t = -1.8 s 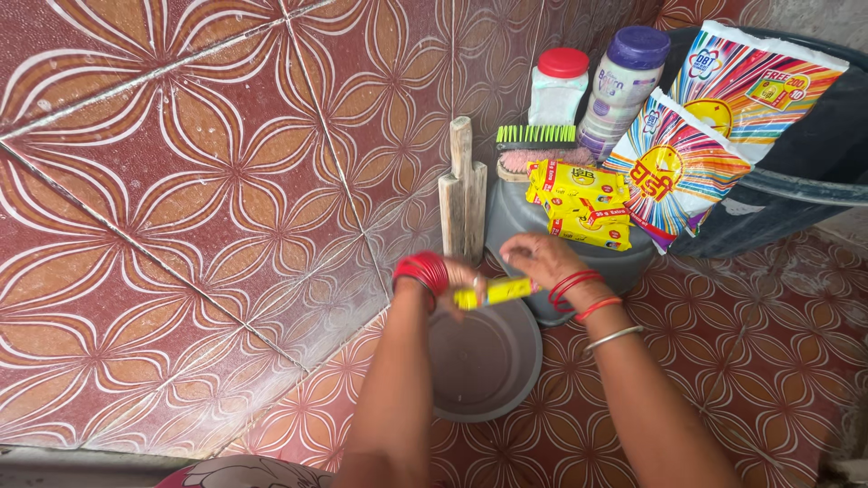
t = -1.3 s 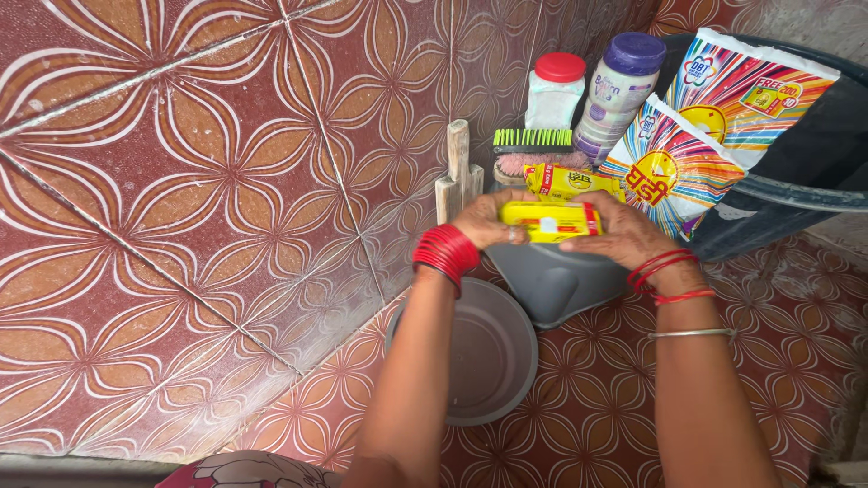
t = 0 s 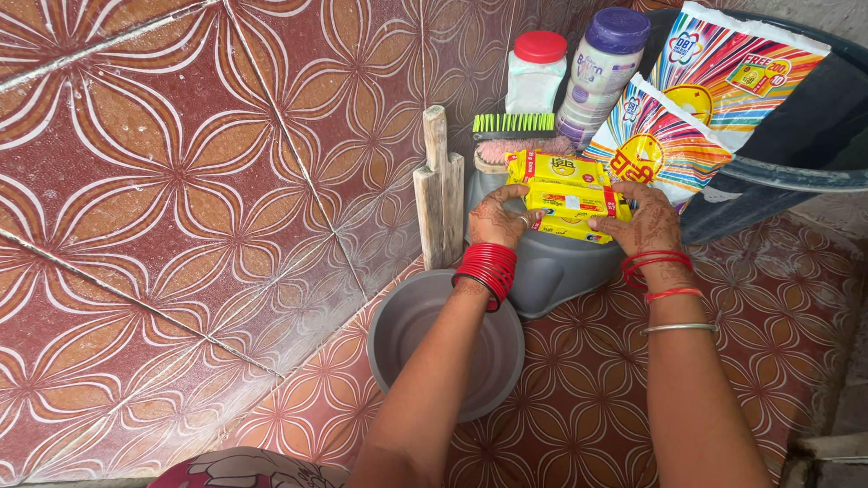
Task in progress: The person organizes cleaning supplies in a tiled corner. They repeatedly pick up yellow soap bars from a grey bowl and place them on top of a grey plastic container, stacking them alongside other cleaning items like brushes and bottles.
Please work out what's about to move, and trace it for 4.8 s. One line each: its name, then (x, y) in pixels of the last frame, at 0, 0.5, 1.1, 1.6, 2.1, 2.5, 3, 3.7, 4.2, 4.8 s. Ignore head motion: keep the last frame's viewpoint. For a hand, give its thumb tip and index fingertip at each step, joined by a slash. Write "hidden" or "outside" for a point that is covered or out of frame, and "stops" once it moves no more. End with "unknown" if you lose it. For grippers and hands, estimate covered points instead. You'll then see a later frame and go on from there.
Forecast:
green and black scrub brush: (514, 125) (514, 125) (514, 125) (526, 127) (530, 128) (537, 128) (538, 137) (537, 129) stops
left hand: (543, 215)/(524, 191) (529, 195)/(509, 182) (457, 108)/(469, 122) (464, 95)/(471, 137) (474, 92)/(477, 131) (481, 96)/(500, 129) (496, 116)/(487, 123) (550, 165)/(531, 129) (530, 195)/(507, 164) (541, 200)/(513, 177)
right hand: (592, 227)/(618, 188) (595, 231)/(625, 187) (573, 153)/(573, 142) (559, 146)/(569, 122) (562, 138)/(561, 120) (572, 135)/(574, 119) (559, 148)/(576, 122) (727, 179)/(747, 152) (666, 241)/(687, 225) (650, 237)/(663, 225)

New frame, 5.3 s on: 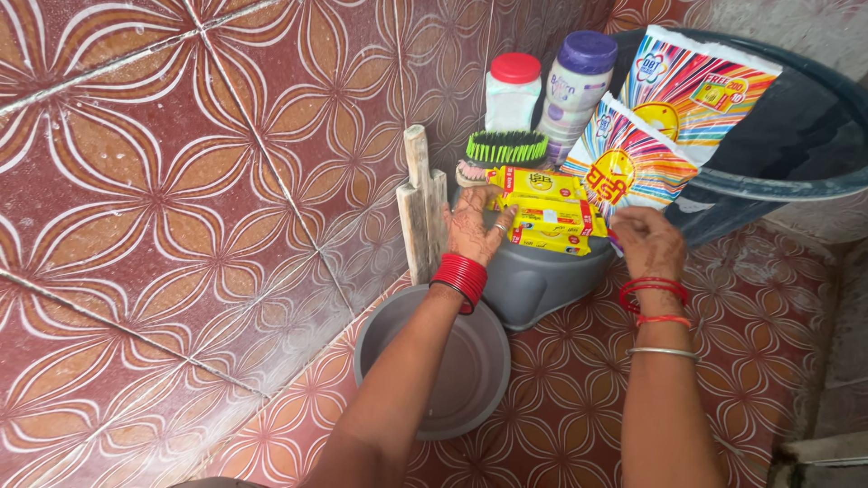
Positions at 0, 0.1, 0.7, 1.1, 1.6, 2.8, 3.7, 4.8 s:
yellow wrapped soap bar: (551, 216) (551, 216) (547, 214) (560, 199) (560, 230) (611, 194) (582, 179) (586, 179)
yellow wrapped soap bar: (537, 183) (537, 183) (537, 183) (537, 183) (537, 183) (523, 184) (515, 181) (518, 179)
left hand: (515, 212)/(499, 194) (517, 221)/(502, 203) (513, 219)/(507, 211) (523, 201)/(513, 189) (519, 194)/(519, 184) (515, 212)/(485, 174) (513, 207)/(482, 173) (506, 196)/(474, 173)
right hand: (615, 224)/(625, 213) (596, 225)/(608, 210) (586, 216)/(591, 205) (597, 204)/(608, 188) (578, 217)/(571, 203) (619, 201)/(644, 187) (599, 204)/(619, 178) (612, 210)/(630, 204)

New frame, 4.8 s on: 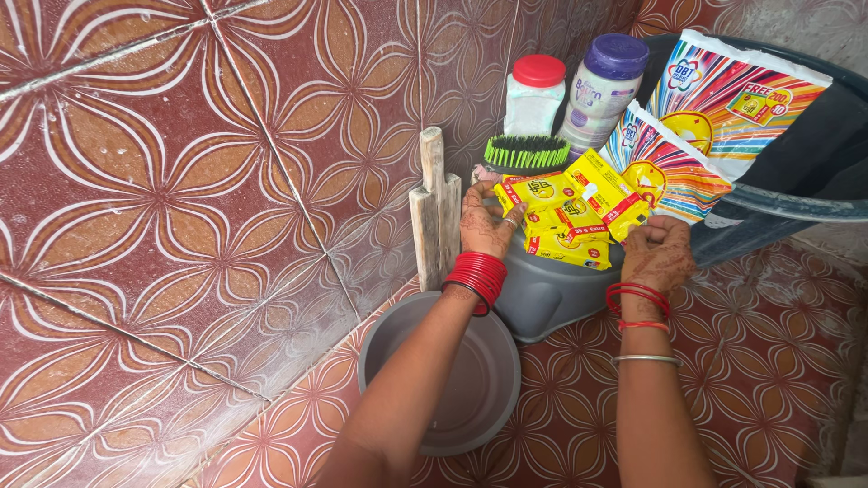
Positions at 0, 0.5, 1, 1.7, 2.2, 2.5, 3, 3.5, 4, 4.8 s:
left hand: (523, 208)/(492, 183) (485, 198)/(472, 191) (524, 253)/(521, 239) (538, 273)/(535, 250) (505, 246)/(499, 225) (499, 244)/(492, 214) (493, 234)/(482, 189) (492, 234)/(478, 180) (504, 220)/(489, 167) (516, 216)/(494, 171)
right hand: (633, 227)/(652, 221) (649, 223)/(649, 228) (598, 269)/(611, 259) (600, 264)/(615, 258) (608, 255)/(616, 257) (638, 235)/(640, 241) (651, 230)/(653, 221) (642, 236)/(654, 214) (651, 235)/(690, 194) (660, 236)/(716, 193)

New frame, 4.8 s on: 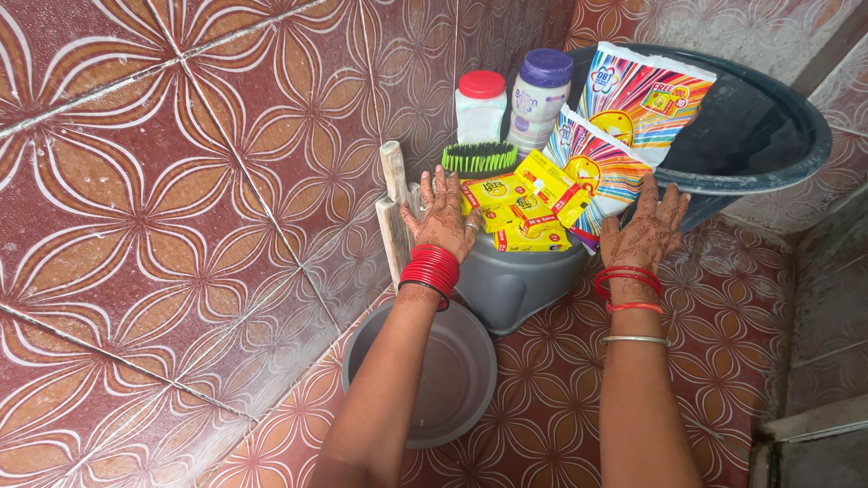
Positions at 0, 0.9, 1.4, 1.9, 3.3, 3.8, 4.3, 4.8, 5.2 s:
left hand: (476, 214)/(451, 175) (480, 227)/(452, 183) (473, 218)/(446, 180) (483, 221)/(449, 179) (476, 213)/(458, 182) (472, 202)/(456, 173) (484, 221)/(464, 180) (491, 221)/(469, 182) (498, 231)/(472, 185)
right hand: (607, 221)/(649, 177) (590, 238)/(606, 198) (601, 233)/(636, 203) (552, 232)/(594, 177) (559, 237)/(584, 192) (558, 236)/(581, 189) (557, 232)/(584, 186) (576, 231)/(607, 186) (585, 233)/(620, 188)

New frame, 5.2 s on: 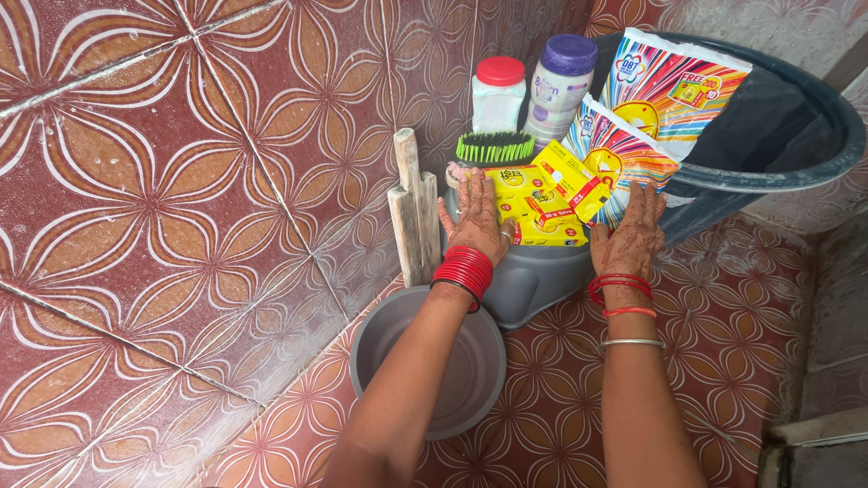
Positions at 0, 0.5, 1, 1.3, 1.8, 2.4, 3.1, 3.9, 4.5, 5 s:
left hand: (510, 225)/(484, 177) (499, 220)/(476, 176) (495, 208)/(472, 173) (492, 208)/(465, 174) (485, 205)/(458, 172) (491, 206)/(463, 170) (508, 212)/(479, 174) (509, 211)/(479, 172) (529, 232)/(514, 183) (513, 237)/(499, 184)
right hand: (599, 229)/(637, 184) (615, 229)/(656, 200) (613, 230)/(650, 205) (615, 227)/(658, 202) (616, 225)/(671, 192) (606, 225)/(667, 175) (607, 234)/(669, 182) (607, 224)/(667, 175) (608, 224)/(672, 177) (625, 236)/(656, 168)

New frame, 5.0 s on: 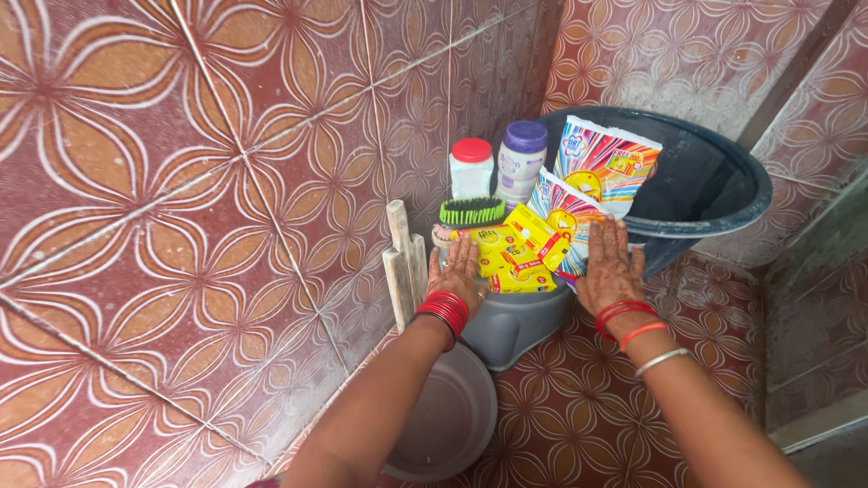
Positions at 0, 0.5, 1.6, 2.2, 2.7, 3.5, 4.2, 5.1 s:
left hand: (487, 285)/(472, 240) (470, 286)/(443, 247) (494, 303)/(460, 256) (493, 297)/(466, 252) (484, 305)/(463, 264) (488, 308)/(466, 264) (501, 297)/(474, 250) (500, 297)/(478, 253)
right hand: (582, 278)/(598, 220) (573, 299)/(597, 242) (586, 306)/(611, 248) (575, 311)/(592, 253) (570, 309)/(585, 252) (565, 307)/(577, 253) (562, 308)/(572, 254) (562, 309)/(570, 256)

